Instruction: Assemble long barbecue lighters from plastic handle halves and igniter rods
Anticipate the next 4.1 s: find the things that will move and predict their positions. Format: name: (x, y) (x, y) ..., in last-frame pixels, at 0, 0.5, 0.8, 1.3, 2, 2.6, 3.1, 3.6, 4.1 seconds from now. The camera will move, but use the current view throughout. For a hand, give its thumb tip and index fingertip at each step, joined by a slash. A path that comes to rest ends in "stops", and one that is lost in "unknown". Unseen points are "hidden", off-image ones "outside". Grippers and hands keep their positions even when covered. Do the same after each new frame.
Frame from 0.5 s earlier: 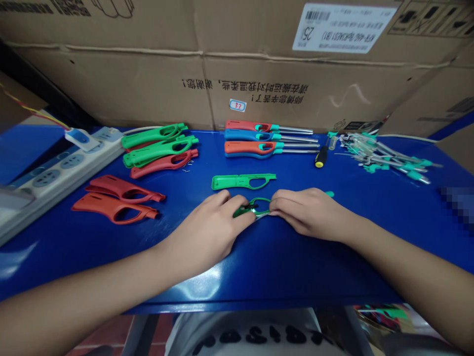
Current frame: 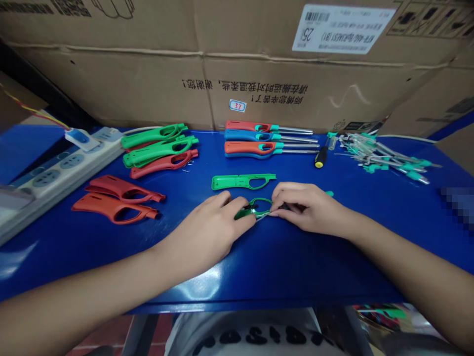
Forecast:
green handle half with inner mechanism: (248, 209) (248, 209) (248, 208) (257, 203) (253, 204) stops
metal igniter rod with teal tip: (298, 206) (297, 206) (301, 206) (309, 204) stops
small teal plastic trigger: hidden hidden hidden hidden hidden (321, 176) (287, 284) (280, 265) (292, 185)
left hand: (239, 224)/(254, 219) (239, 223)/(254, 220) (241, 221)/(256, 216) (245, 215)/(258, 210) (244, 213)/(254, 210) (244, 214)/(256, 201) (247, 216)/(258, 205) (247, 212)/(261, 197) (248, 213)/(261, 199)
right hand: (273, 212)/(274, 216) (275, 218)/(269, 215) (278, 222)/(271, 223) (362, 165)/(372, 163) (346, 166)/(351, 148) (326, 181)/(323, 180) (304, 187)/(298, 185) (288, 271)/(276, 275) (289, 180)/(297, 178)

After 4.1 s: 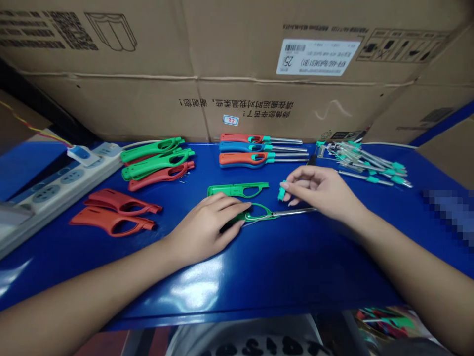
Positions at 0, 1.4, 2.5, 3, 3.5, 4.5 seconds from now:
green handle half with inner mechanism: (246, 214) (240, 220) (238, 223) (240, 223) (244, 221) (244, 215)
metal igniter rod with teal tip: (295, 212) (288, 211) (308, 203) (310, 202) (291, 208) (301, 209)
small teal plastic trigger: (282, 193) (276, 196) (249, 218) (248, 220) (248, 216) (252, 212)
left hand: (242, 222)/(255, 208) (242, 227)/(246, 216) (243, 230)/(244, 218) (243, 230)/(249, 208) (238, 230)/(256, 212) (238, 222)/(248, 204)
right hand: (279, 188)/(287, 187) (284, 200)/(284, 201) (264, 218)/(259, 222) (267, 224)/(258, 223) (290, 181)/(282, 175) (328, 160)/(320, 158)

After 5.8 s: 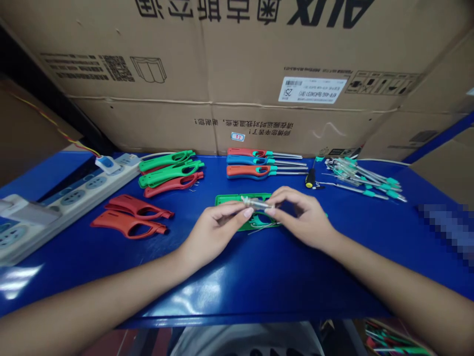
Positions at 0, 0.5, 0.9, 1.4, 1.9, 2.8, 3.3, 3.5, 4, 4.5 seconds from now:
metal igniter rod with teal tip: (307, 217) (313, 216) (312, 214) (321, 214) stops
clear lighter gas tank: (256, 205) (249, 213) (247, 212) (247, 214) (247, 217) stops
left hand: (253, 212)/(261, 207) (253, 214)/(254, 213) (254, 215)/(249, 215) (247, 210)/(252, 219) (251, 217)/(255, 221) (253, 218)/(258, 222) stops
right hand: (268, 210)/(270, 208) (260, 235)/(257, 230) (263, 232)/(262, 233) (264, 229)/(262, 232) (263, 228)/(259, 230) (267, 217)/(267, 219) stops

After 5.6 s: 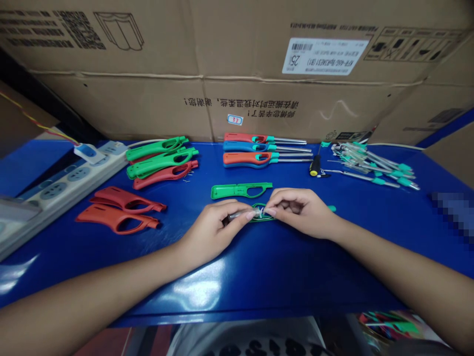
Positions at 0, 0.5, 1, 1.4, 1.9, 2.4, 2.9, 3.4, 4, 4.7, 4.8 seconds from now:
clear lighter gas tank: (244, 215) (244, 215) (246, 211) (247, 213) (248, 213) (248, 213) (247, 213) (246, 212) (237, 206) (236, 215) (236, 216)
left hand: (253, 214)/(259, 217) (254, 215)/(260, 218) (254, 215)/(256, 208) (256, 216)/(261, 211) (257, 218)/(262, 211) (256, 218)/(262, 208) (253, 218)/(260, 209) (254, 216)/(259, 207) (245, 211)/(245, 205) (242, 221)/(247, 218) (242, 221)/(247, 217)
right hand: (267, 213)/(267, 215) (264, 213)/(265, 215) (264, 206)/(268, 209) (262, 212)/(268, 212) (263, 209)/(274, 210) (264, 207)/(275, 211) (263, 203)/(268, 209) (261, 207)/(271, 211) (273, 189)/(270, 202) (272, 189)/(268, 197) (272, 189)/(268, 197)

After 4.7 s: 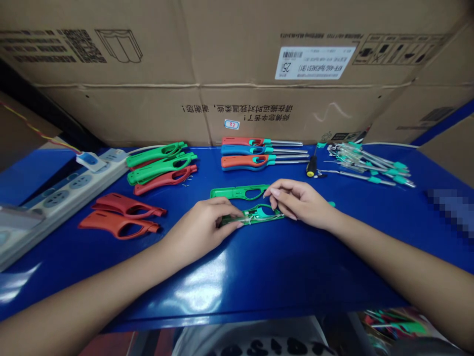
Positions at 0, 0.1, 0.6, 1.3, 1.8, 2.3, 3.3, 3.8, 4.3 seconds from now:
green handle cover half: (239, 193) (239, 193) (239, 193) (239, 193) (239, 193) (239, 193) (239, 192) (257, 192) (251, 203)
metal igniter rod with teal tip: (331, 205) (331, 205) (323, 205) (321, 207) (322, 208) hidden hidden (290, 213) (290, 213)
left hand: (241, 223)/(246, 220) (241, 223)/(246, 219) (240, 222)/(246, 221) (239, 222)/(242, 223) (240, 222)/(243, 222) (239, 223)/(244, 219) (243, 227)/(258, 221) (243, 224)/(254, 218) (239, 214)/(245, 196)
right hand: (269, 191)/(266, 198) (269, 191)/(266, 199) (268, 223)/(255, 212) (268, 235)/(249, 224) (268, 234)/(249, 224) (275, 219)/(267, 216) (279, 200)/(260, 196) (281, 197)/(281, 196) (273, 200)/(265, 192)

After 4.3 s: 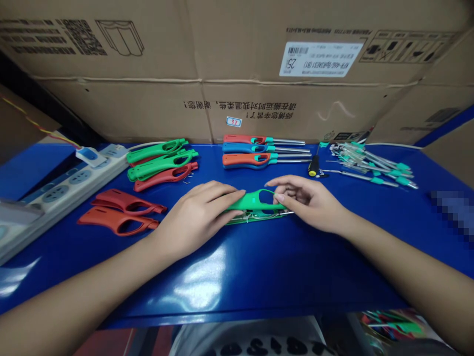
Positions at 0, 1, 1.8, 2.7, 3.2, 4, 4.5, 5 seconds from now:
green handle cover half: (253, 202) (251, 208) (249, 208) (248, 212) stops
left hand: (240, 213)/(246, 195) (242, 219)/(245, 206) (239, 220)/(241, 205) (237, 222)/(238, 210) stops
right hand: (275, 199)/(267, 191) (270, 215)/(263, 198) (276, 212)/(278, 207) (281, 217)/(279, 214) stops

